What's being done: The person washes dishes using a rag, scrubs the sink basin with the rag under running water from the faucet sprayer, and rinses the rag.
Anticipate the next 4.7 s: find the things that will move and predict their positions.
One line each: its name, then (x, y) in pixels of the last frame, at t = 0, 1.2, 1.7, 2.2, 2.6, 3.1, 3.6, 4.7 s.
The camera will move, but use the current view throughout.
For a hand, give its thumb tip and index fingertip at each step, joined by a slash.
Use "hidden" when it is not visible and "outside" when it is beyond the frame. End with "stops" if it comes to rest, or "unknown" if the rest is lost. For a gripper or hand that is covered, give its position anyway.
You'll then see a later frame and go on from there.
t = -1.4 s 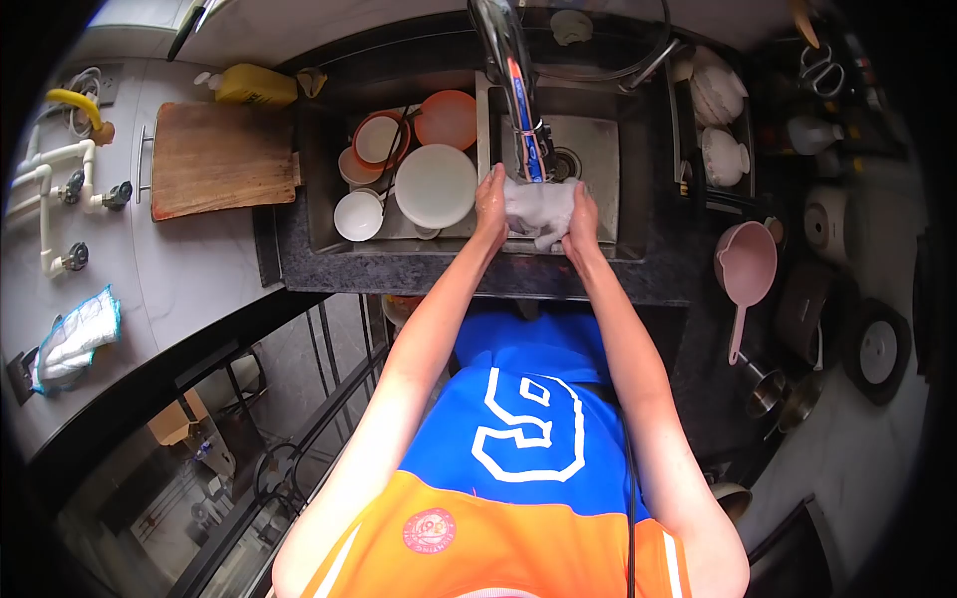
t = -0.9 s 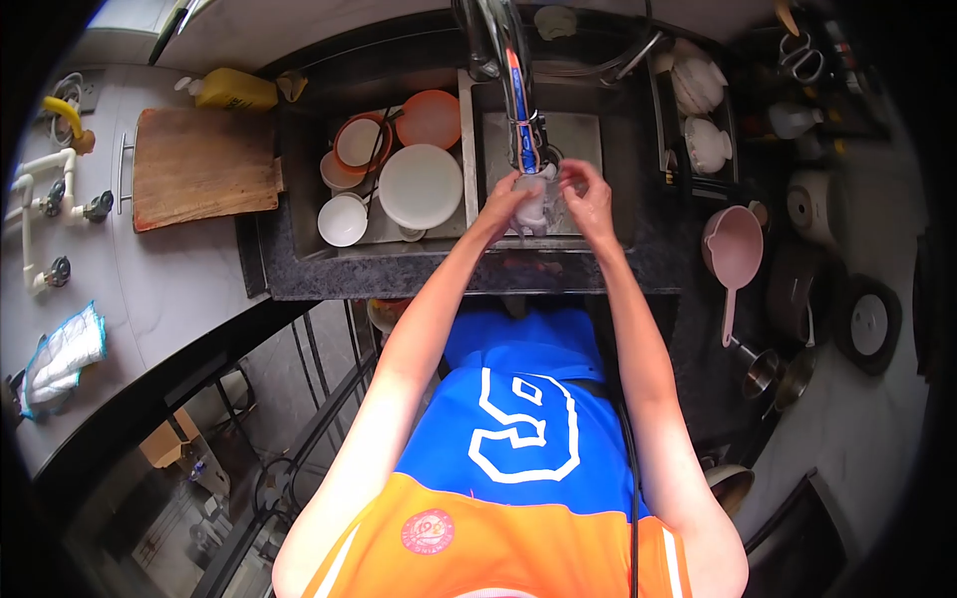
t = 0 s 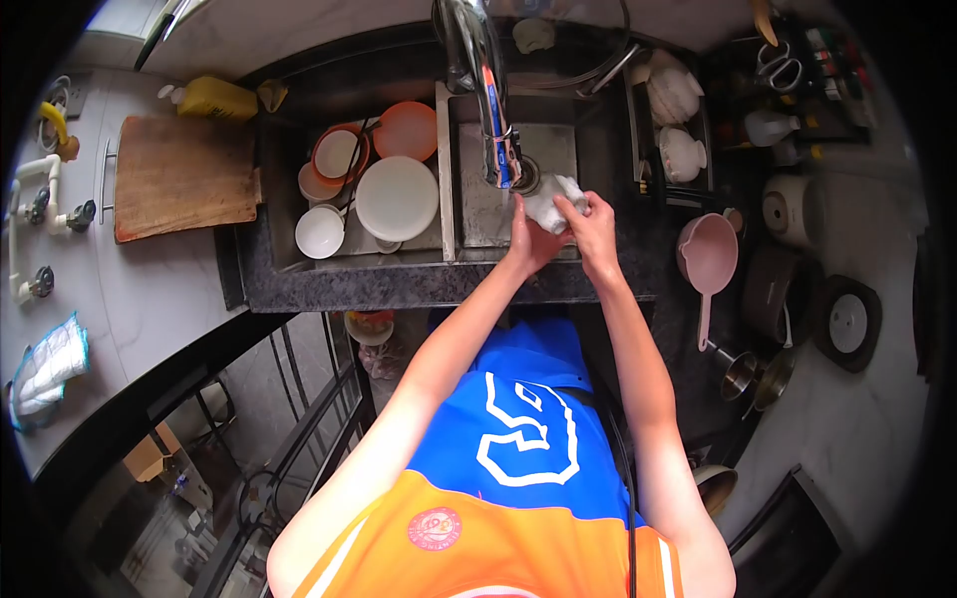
white dish rag: (555, 203) (569, 212) (551, 220) (553, 211) (532, 209) (489, 198) (472, 199) (520, 218)
left hand: (530, 192)/(569, 200) (575, 152)/(562, 182) (550, 158)/(552, 188) (556, 198)/(540, 176) (501, 211)/(501, 191) (454, 176)/(450, 169) (463, 154)/(462, 156) (510, 193)/(509, 196)
right hand: (556, 199)/(561, 203) (556, 224)/(567, 230) (555, 224)/(558, 228) (554, 227)/(564, 212) (582, 207)/(569, 195) (532, 190)/(532, 191) (494, 208)/(482, 201) (519, 200)/(528, 195)

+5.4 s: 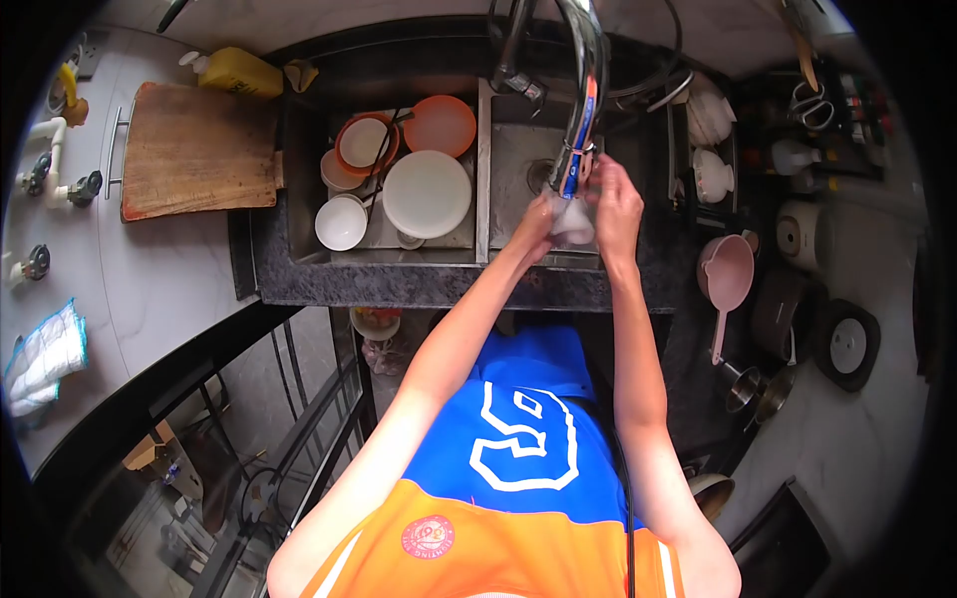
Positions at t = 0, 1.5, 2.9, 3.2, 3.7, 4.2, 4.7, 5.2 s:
white dish rag: (571, 220) (389, 165) (525, 218) (520, 235) (414, 241) (357, 220) (324, 199) (264, 152)
chrome gooseneck faucet spout: (589, 52) outside stops
chrome pull-out sprayer head: (571, 169) (360, 102) stops
left hand: (565, 192)/(574, 191) (387, 156)/(383, 153) (508, 200)/(512, 190) (514, 221)/(504, 209) (372, 177)/(386, 221) (322, 160)/(330, 202) (308, 163)/(321, 165) (241, 156)/(257, 140)
right hand: (606, 168)/(594, 161) (546, 102)/(535, 114) (567, 214)/(576, 186) (529, 245)/(527, 236) (452, 228)/(413, 251) (360, 236)/(372, 227) (316, 225)/(338, 197) (273, 144)/(278, 159)

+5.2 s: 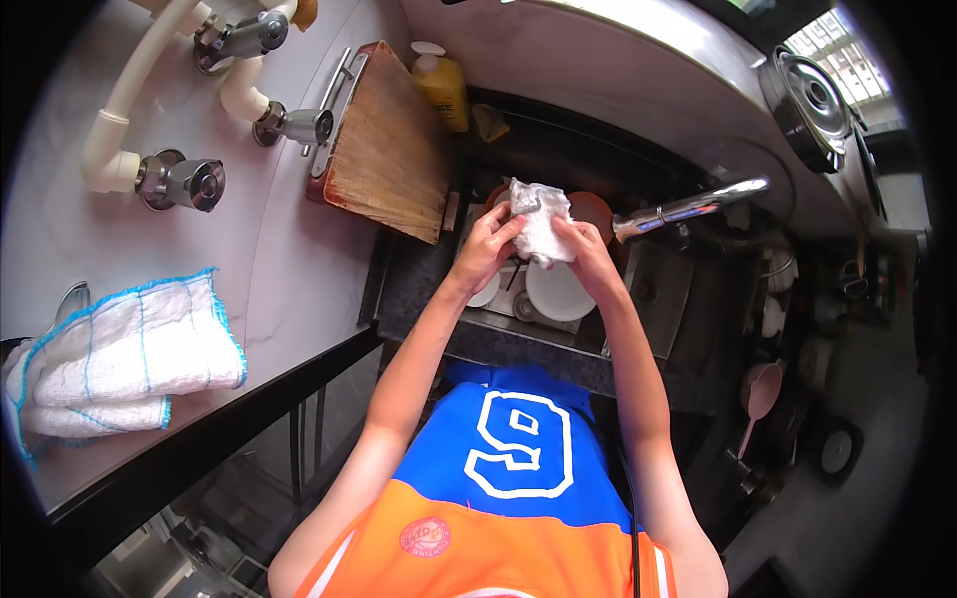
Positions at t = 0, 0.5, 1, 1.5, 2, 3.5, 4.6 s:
white dish rag: (540, 221) (516, 118) (458, 63) (455, 68) (456, 74) (553, 305) (539, 293)
black-handled knife: hidden outside outside outside outside outside (540, 10)
left hand: (525, 216)/(534, 204) (464, 80)/(465, 80) (437, 39)/(432, 42) (437, 45)/(428, 46) (437, 43)/(430, 44) (567, 305)/(560, 283) (528, 276)/(531, 268)
right hand: (555, 221)/(537, 230) (537, 106)/(527, 103) (470, 58)/(471, 56) (463, 63)/(461, 63) (472, 68)/(469, 69) (570, 305)/(573, 281) outside/(512, 11)

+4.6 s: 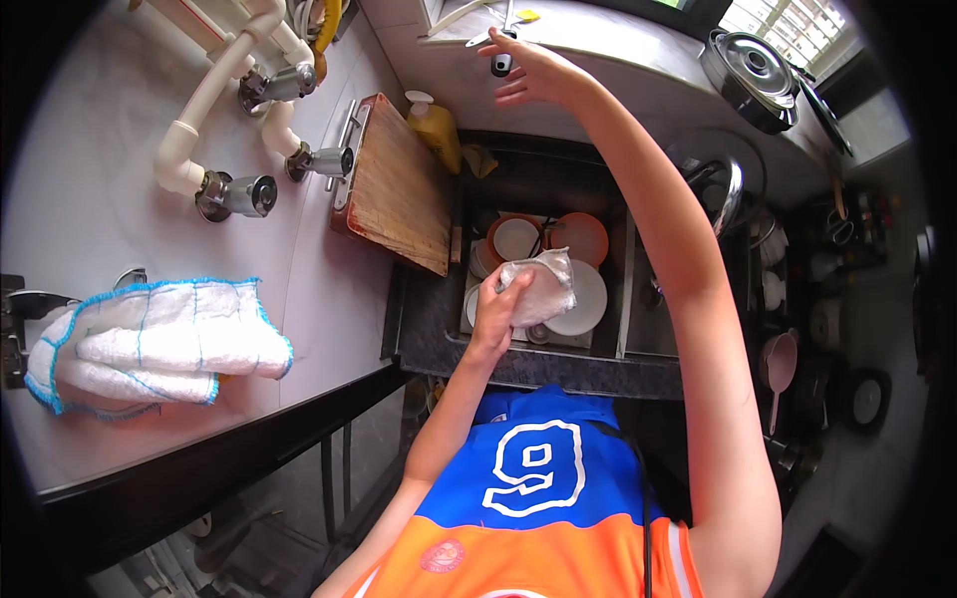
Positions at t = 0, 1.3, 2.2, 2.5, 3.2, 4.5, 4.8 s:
white dish rag: (541, 287) (625, 243) (674, 253) (682, 255) (680, 254) (689, 251) (686, 243)
chrome gooseneck faucet spout: (730, 187) (730, 187) (730, 187) (730, 187) (718, 188) (737, 203) (737, 214)
chrome pull-out sprayer head: (621, 219) (621, 219) (621, 219) (621, 219) (656, 277) (684, 268) (697, 282)
black-handled knife: (504, 49) (633, 28) hidden hidden hidden hidden hidden
left hand: (529, 272)/(531, 267) (637, 219)/(628, 225) (659, 274)/(648, 299) (635, 294)/(634, 303) (644, 293)/(645, 297) (697, 267)/(690, 270) (708, 274)/(705, 280)
right hand: (493, 29)/(481, 54) (625, 237)/(626, 221) (676, 256)/(673, 248) (687, 250)/(687, 235) (679, 254)/(684, 234) (701, 243)/(687, 237) (703, 237)/(685, 229)

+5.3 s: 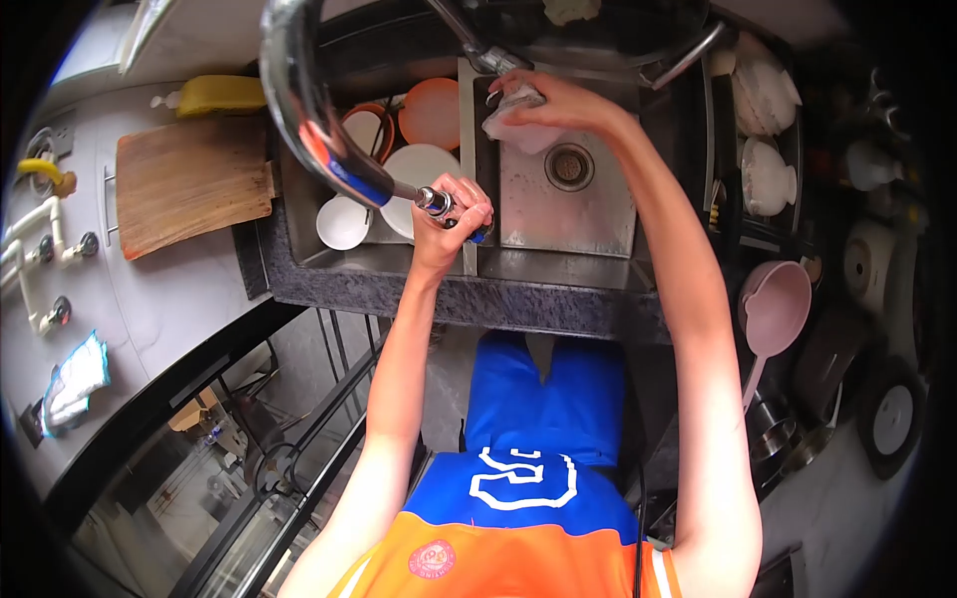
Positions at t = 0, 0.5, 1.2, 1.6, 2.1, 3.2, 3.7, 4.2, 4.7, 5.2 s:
white dish rag: (520, 120) (621, 210) (508, 258) (507, 260) (501, 252) (511, 256) (565, 255) (609, 267) (623, 273) (615, 271)
chrome gooseneck faucet spout: (292, 75) (261, 165) stops
chrome pull-out sprayer head: (444, 208) (456, 188) (469, 163) (460, 185) (460, 175) (474, 181) (485, 182) (483, 183) stops
chrome faucet lever handle: (511, 70) (521, 91) stops
left hand: (486, 206)/(467, 207) (492, 206)/(478, 201) (502, 164)/(492, 162) (492, 201)/(481, 197) (495, 190)/(484, 186) (511, 194)/(501, 190) stops
right hand: (506, 118)/(494, 90) (628, 200)/(627, 182) (489, 244)/(508, 258) (494, 267)/(511, 253) (494, 258)/(501, 254) (503, 262)/(512, 256) (555, 260)/(568, 253) (597, 270)/(611, 271) (606, 282)/(617, 262) (601, 275)/(621, 276)

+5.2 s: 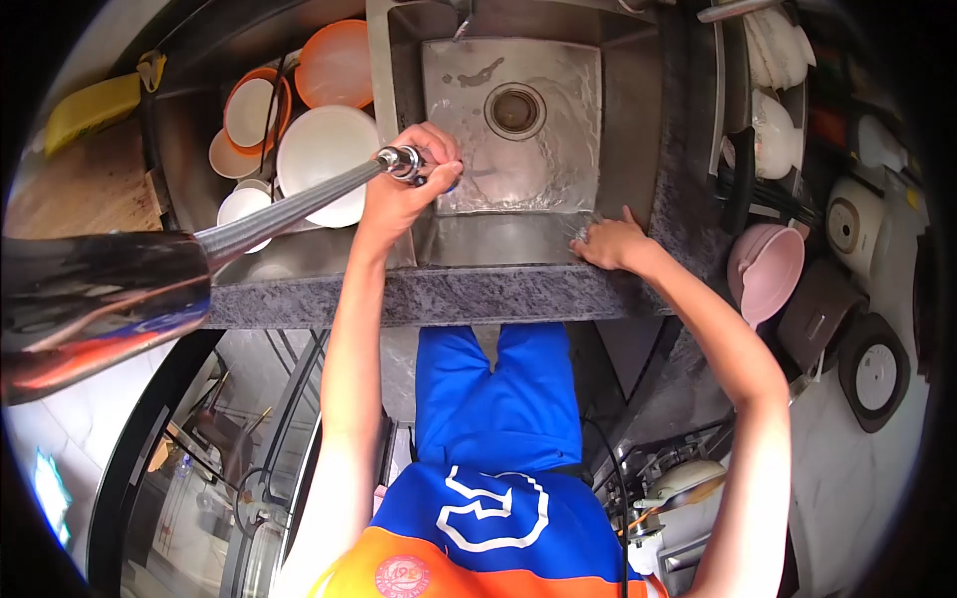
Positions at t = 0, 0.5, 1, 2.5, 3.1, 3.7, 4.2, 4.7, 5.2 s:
white dish rag: (585, 236) (585, 226) (605, 177) (584, 215) (512, 226) (436, 218) (430, 239) (424, 181) (415, 174)
chrome pull-out sprayer head: (407, 166) (412, 161) (396, 166) (405, 158) (400, 161) (392, 146) (383, 145) (365, 132) (356, 82)
left hand: (461, 166)/(444, 162) (463, 157)/(448, 154) (446, 158)/(432, 159) (457, 152)/(442, 150) (448, 157)/(434, 157) (442, 142)/(427, 140) (430, 139)/(415, 136) (412, 107)/(398, 109) (408, 59)/(392, 59)
right hand: (569, 243)/(591, 239) (587, 238)/(587, 238) (609, 196)/(603, 176) (587, 218)/(586, 218) (511, 233)/(503, 223) (433, 229)/(437, 227) (423, 249)/(431, 241) (417, 169)/(421, 158) (413, 154)/(412, 152)

